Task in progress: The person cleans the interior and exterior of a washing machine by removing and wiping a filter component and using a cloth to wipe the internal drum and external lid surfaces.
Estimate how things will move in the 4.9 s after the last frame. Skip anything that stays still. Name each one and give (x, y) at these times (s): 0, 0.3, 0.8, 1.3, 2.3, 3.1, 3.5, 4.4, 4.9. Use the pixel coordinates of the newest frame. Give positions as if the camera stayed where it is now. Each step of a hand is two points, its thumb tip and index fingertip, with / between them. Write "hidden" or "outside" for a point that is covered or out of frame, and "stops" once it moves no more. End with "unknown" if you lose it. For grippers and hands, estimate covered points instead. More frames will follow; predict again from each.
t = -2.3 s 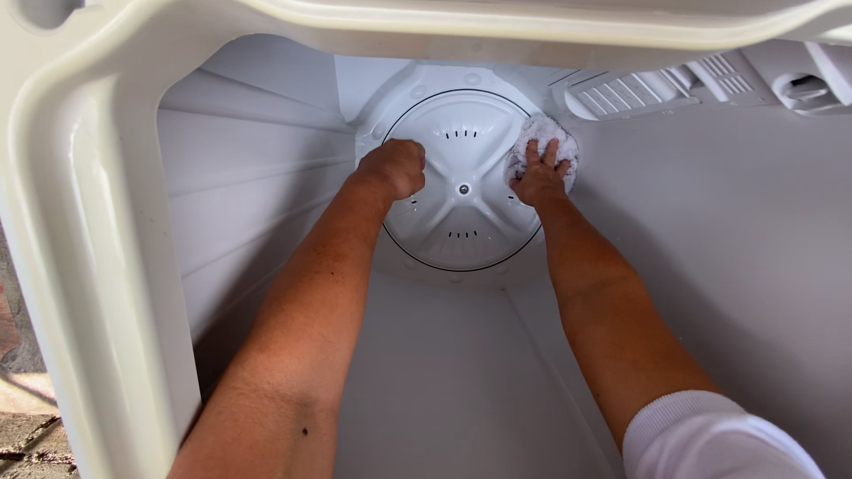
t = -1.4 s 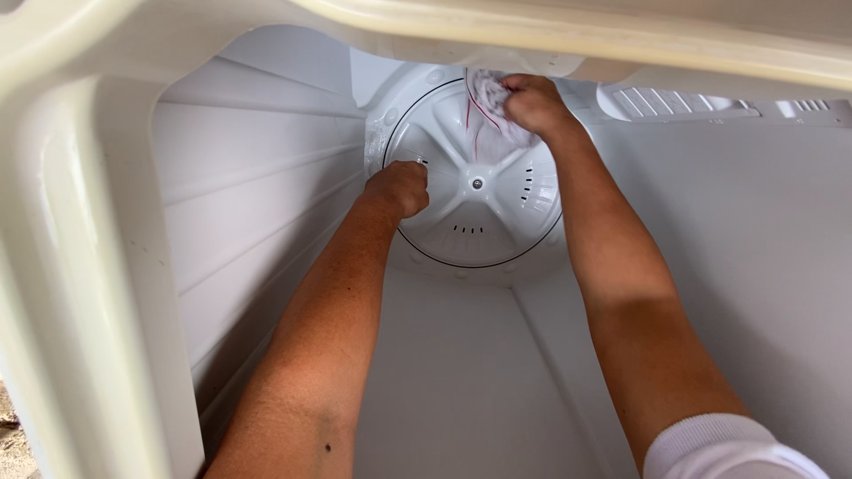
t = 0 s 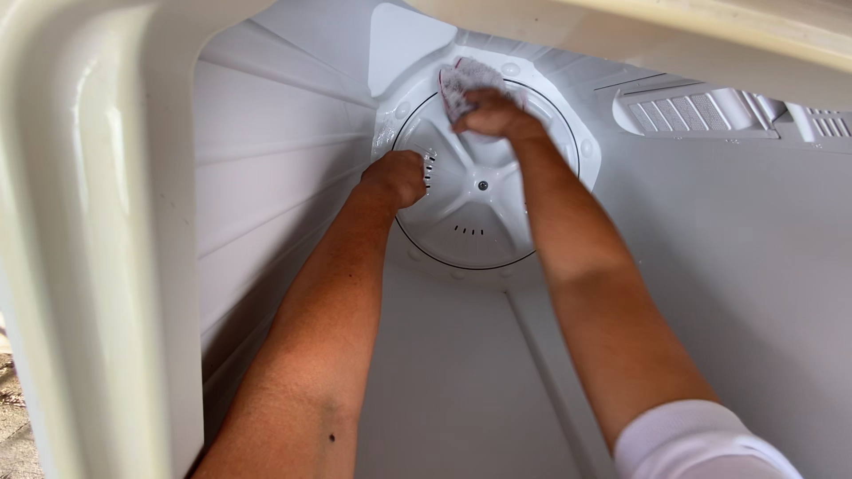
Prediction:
white cloth with red trim: (473, 88) (486, 127) (440, 171) (420, 211) (456, 264) (576, 222) (530, 98) (412, 116) (523, 101)
left hand: (411, 188)/(413, 178) (412, 190)/(415, 182) (420, 176)/(418, 168) (409, 177)/(415, 170) (411, 180)/(419, 170) (424, 189)/(428, 181) (427, 189)/(434, 180) (402, 188)/(404, 183) (409, 191)/(417, 187)
right hand: (451, 133)/(463, 97) (466, 167)/(475, 137) (452, 190)/(438, 160) (411, 243)/(411, 229) (447, 295)/(434, 287) (567, 222)/(574, 205) (536, 113)/(552, 85) (414, 173)/(393, 144) (539, 130)/(532, 93)

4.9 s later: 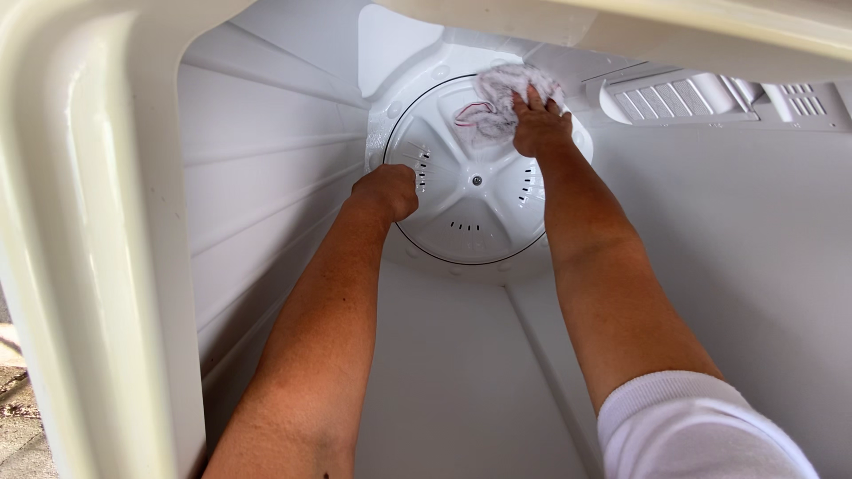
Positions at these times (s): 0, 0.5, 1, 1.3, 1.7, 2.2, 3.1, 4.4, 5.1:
white cloth with red trim: (507, 100) (530, 205) (472, 252) (481, 87) (467, 143) (462, 229) (528, 187) (688, 172) outside
left hand: (397, 200)/(405, 194) (399, 197)/(403, 195) (400, 196)/(406, 189) (396, 194)/(405, 185) (399, 200)/(406, 192) (404, 192)/(403, 182) (401, 200)/(408, 191) (413, 293)/(430, 266) (549, 374)/(549, 341)
right hand: (525, 128)/(516, 92) (535, 240)/(542, 218) (471, 255)/(474, 241) (485, 133)/(490, 99) (474, 176)/(470, 154) (463, 213)/(450, 188) (534, 187)/(519, 163) (689, 257)/(652, 214) outside/(650, 435)

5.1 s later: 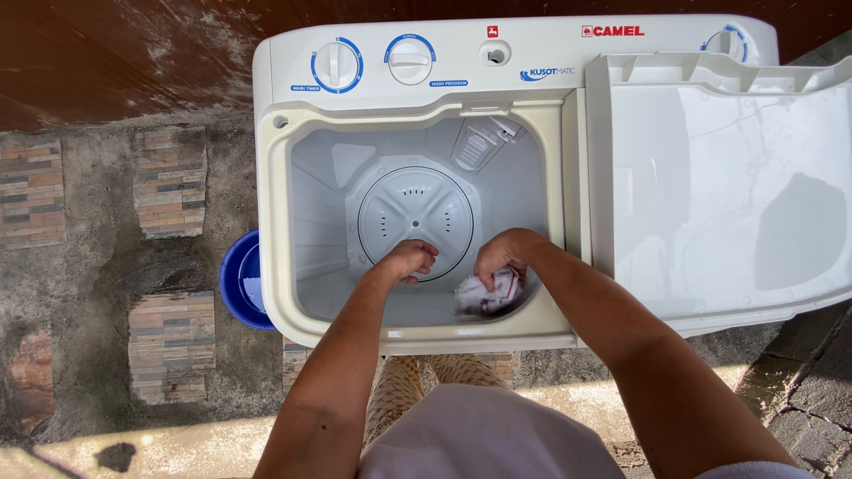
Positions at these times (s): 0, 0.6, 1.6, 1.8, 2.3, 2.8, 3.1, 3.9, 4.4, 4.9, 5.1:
white cloth with red trim: (487, 291) (405, 191) (514, 202) (527, 208) (520, 227) (358, 221) (265, 203) (299, 205) (306, 193) (321, 181) (324, 182)
white plastic wash tub lid: (726, 193) (726, 193) (670, 184) (667, 177) (658, 159) (527, 166) (469, 181) (492, 168) (495, 172) (515, 172) (520, 170)
left hand: (430, 263)/(434, 257) (428, 188)/(417, 181) (515, 201)/(514, 185) (533, 208)/(527, 196) (531, 222)/(522, 209) (379, 219)/(368, 201) (296, 208)/(282, 190) (322, 199)/(307, 178) (324, 187)/(315, 169) (328, 172)/(343, 160) (343, 174)/(353, 156)
right hand: (490, 289)/(478, 282) (421, 224)/(421, 168) (818, 178)/outside (843, 206)/outside (828, 210)/(829, 207) (707, 194)/(705, 186) (634, 207)/(635, 205) (649, 207)/(657, 207) (652, 204)/(676, 189) (674, 219)/(673, 198) (694, 227)/(721, 188)

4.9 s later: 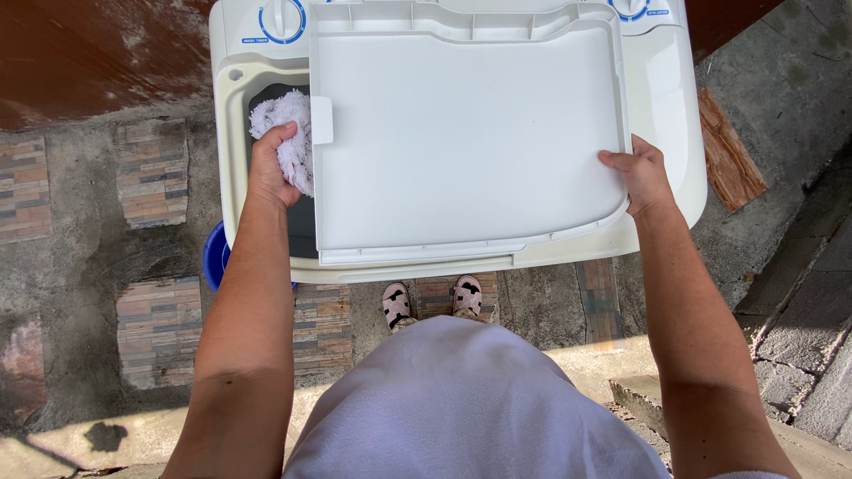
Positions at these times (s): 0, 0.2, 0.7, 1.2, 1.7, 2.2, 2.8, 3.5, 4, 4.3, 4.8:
white cloth with red trim: (286, 134) (287, 133) (308, 133) (320, 136) (308, 128) (325, 168) (199, 159) (214, 176) (205, 144) (312, 208) (379, 217)
white plastic wash tub lid: (467, 129) (470, 125) (480, 124) (487, 126) (485, 76) (555, 74) (372, 133) (355, 163) (347, 140) stops
left hand: (291, 125)/(307, 118) (303, 123)/(314, 112) (338, 130)/(331, 114) (346, 128)/(341, 115) (300, 101)/(315, 92) (315, 139)/(335, 135) (211, 140)/(217, 133) (230, 169)/(217, 164) (179, 109)/(153, 96) (316, 229)/(298, 173) (265, 171)/(277, 146)
right hand: (603, 155)/(603, 139) (617, 159)/(639, 123) (536, 196)/(561, 159) (472, 230)/(441, 204) (484, 164)/(473, 129) (625, 140)/(642, 114) (425, 229)/(421, 225) (400, 261)/(388, 288) (390, 287)/(386, 310) (338, 256)/(332, 177) (378, 240)/(375, 200)

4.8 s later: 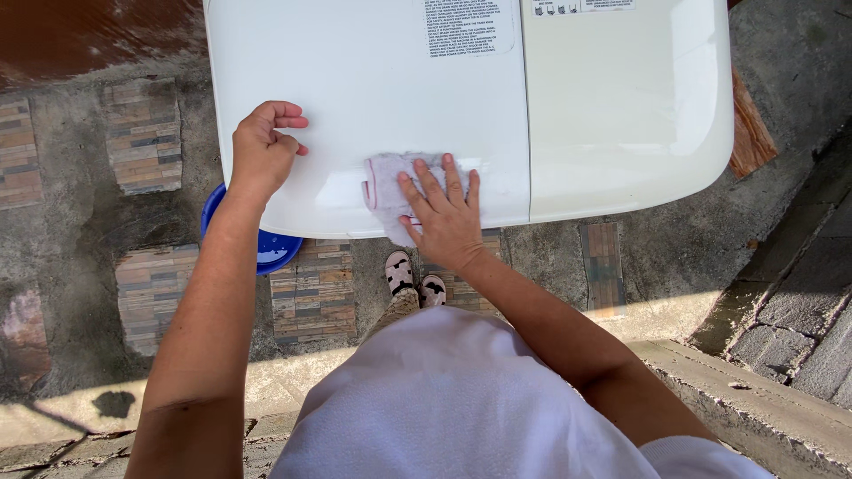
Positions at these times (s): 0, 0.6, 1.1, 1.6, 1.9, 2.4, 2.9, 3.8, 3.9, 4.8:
white cloth with red trim: (406, 193) (497, 29) outside outside (692, 1) outside outside (702, 14) (708, 13) outside
left hand: (284, 142)/(297, 114) (346, 95)/(364, 79) (376, 83)/(395, 76) (496, 40)/(514, 31) (530, 27)/(545, 14) (474, 13)/outside (467, 5)/outside (736, 43)/(705, 6) (748, 39)/(709, 2) outside
right hand: (404, 218)/(403, 175) (491, 44)/outside outside outside (688, 17)/outside outside outside (684, 68)/outside (693, 69)/outside (716, 86)/(714, 71)

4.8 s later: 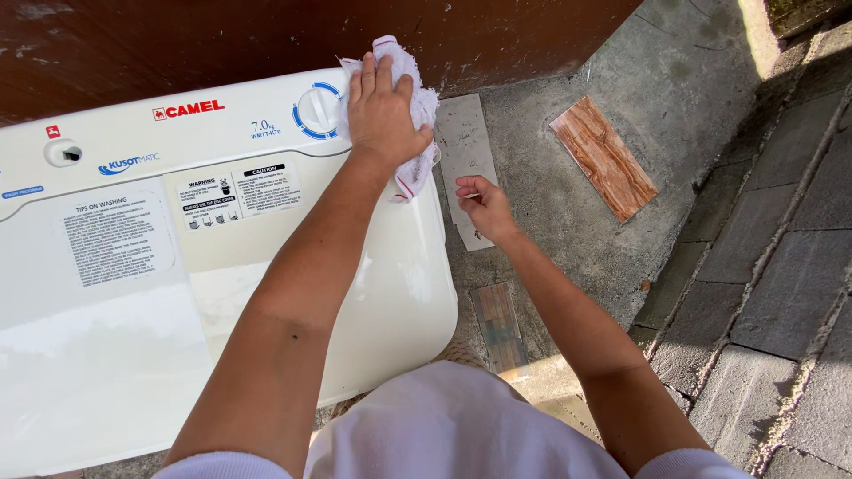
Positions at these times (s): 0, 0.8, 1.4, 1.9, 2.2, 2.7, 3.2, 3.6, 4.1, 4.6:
white cloth with red trim: (397, 114) (296, 160) (341, 124) (345, 117) (346, 114) (348, 114) (347, 117) (378, 126) (414, 127) (413, 127)
white drain hose end: hidden (461, 152) (461, 152) (470, 144) (487, 141) (473, 140) stops
gray power cord: hidden hidden (477, 122) (466, 126) (466, 126) (506, 170) (484, 120) (467, 111) (472, 116) (488, 156)
left hand: (423, 127)/(405, 78) (313, 164)/(267, 139) (366, 130)/(318, 98) (370, 126)/(323, 91) (368, 124)/(321, 89) (371, 121)/(325, 87) (371, 125)/(326, 91) (387, 137)/(369, 108) (421, 139)/(407, 109) (421, 139)/(407, 107)
right hand: (462, 201)/(459, 184) (460, 166)/(468, 153) (475, 142)/(479, 113) (471, 160)/(469, 138) (482, 161)/(483, 138) (476, 157)/(467, 132) (475, 131)/(474, 122) (472, 129)/(471, 118) (474, 129)/(475, 120) (466, 138)/(472, 138)

